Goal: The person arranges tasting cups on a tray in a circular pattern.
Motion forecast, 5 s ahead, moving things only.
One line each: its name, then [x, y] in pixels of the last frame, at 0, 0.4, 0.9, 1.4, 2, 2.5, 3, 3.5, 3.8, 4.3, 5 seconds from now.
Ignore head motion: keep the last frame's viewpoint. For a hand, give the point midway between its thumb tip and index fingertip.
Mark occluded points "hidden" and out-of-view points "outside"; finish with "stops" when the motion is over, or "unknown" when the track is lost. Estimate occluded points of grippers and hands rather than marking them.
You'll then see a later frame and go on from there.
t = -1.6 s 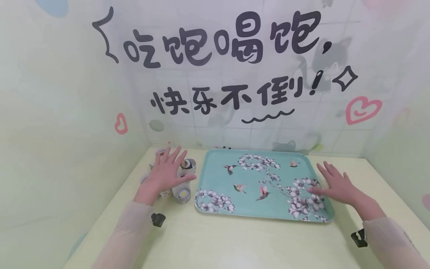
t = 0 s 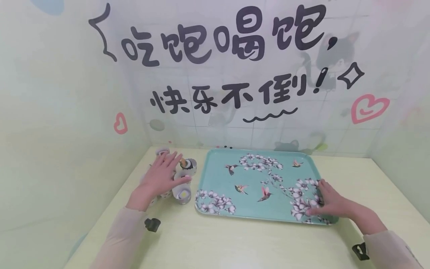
left hand: [180, 166] [174, 166] [163, 169] [150, 178] [143, 187] [141, 193] [142, 196] [142, 195] [142, 195] [142, 194] [141, 188]

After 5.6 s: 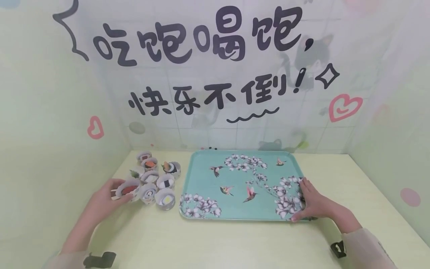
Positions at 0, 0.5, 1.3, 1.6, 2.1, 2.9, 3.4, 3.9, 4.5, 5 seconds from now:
small paper cup with red sushi: [128, 191] [139, 185] [167, 176] [177, 173] [201, 166] [225, 156] [233, 151] [238, 150] [242, 154] [243, 155]
left hand: [124, 189] [133, 183] [160, 173] [172, 170] [195, 164] [219, 153] [228, 147] [232, 147] [236, 150] [236, 152]

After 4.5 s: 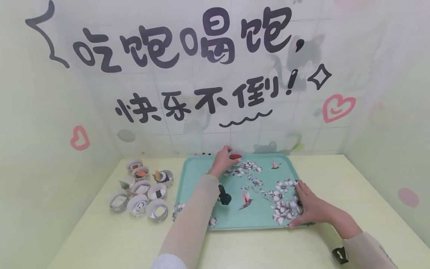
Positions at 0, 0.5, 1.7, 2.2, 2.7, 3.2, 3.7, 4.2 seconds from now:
left hand: [229, 154] [230, 157] [217, 154] [216, 154] [217, 155] [213, 160] [200, 167] [181, 176]

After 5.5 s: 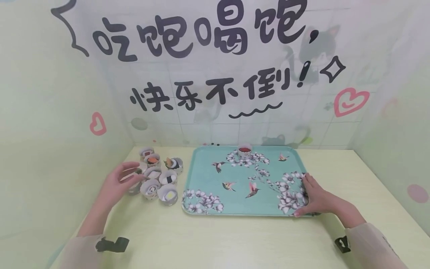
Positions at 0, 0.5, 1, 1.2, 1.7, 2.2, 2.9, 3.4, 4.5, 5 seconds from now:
small paper cup with white sushi: [132, 186] [132, 186] [132, 186] [132, 186] [132, 186] [132, 185] [130, 186] [130, 187] [127, 177] [128, 175]
left hand: [136, 169] [127, 170] [124, 177] [124, 179] [125, 181] [125, 182] [126, 183] [125, 183] [120, 176] [121, 173]

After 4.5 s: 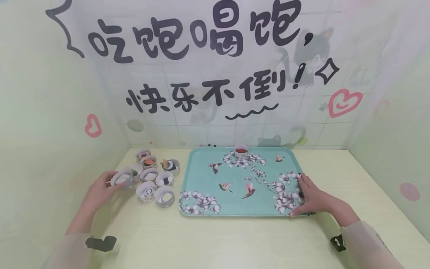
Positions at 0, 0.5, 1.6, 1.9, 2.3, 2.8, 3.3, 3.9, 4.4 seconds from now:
small paper cup with white sushi: [123, 179] [124, 177] [139, 174] [145, 172] [152, 171] [162, 170] [176, 168] [191, 165] [204, 163]
left hand: [116, 178] [117, 175] [134, 172] [139, 170] [146, 168] [157, 168] [169, 165] [185, 163] [198, 162]

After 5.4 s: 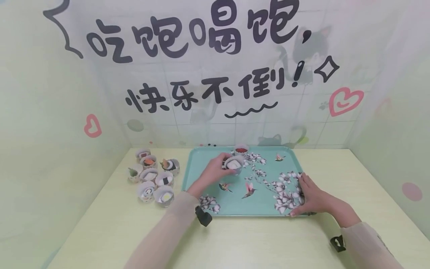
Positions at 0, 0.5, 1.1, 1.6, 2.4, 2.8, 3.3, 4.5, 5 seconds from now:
small paper cup with white sushi: [234, 165] [246, 159] [253, 159] stops
left hand: [228, 163] [241, 157] [248, 158] [246, 158] [244, 156] [245, 160] [239, 159] [201, 156] [180, 159]

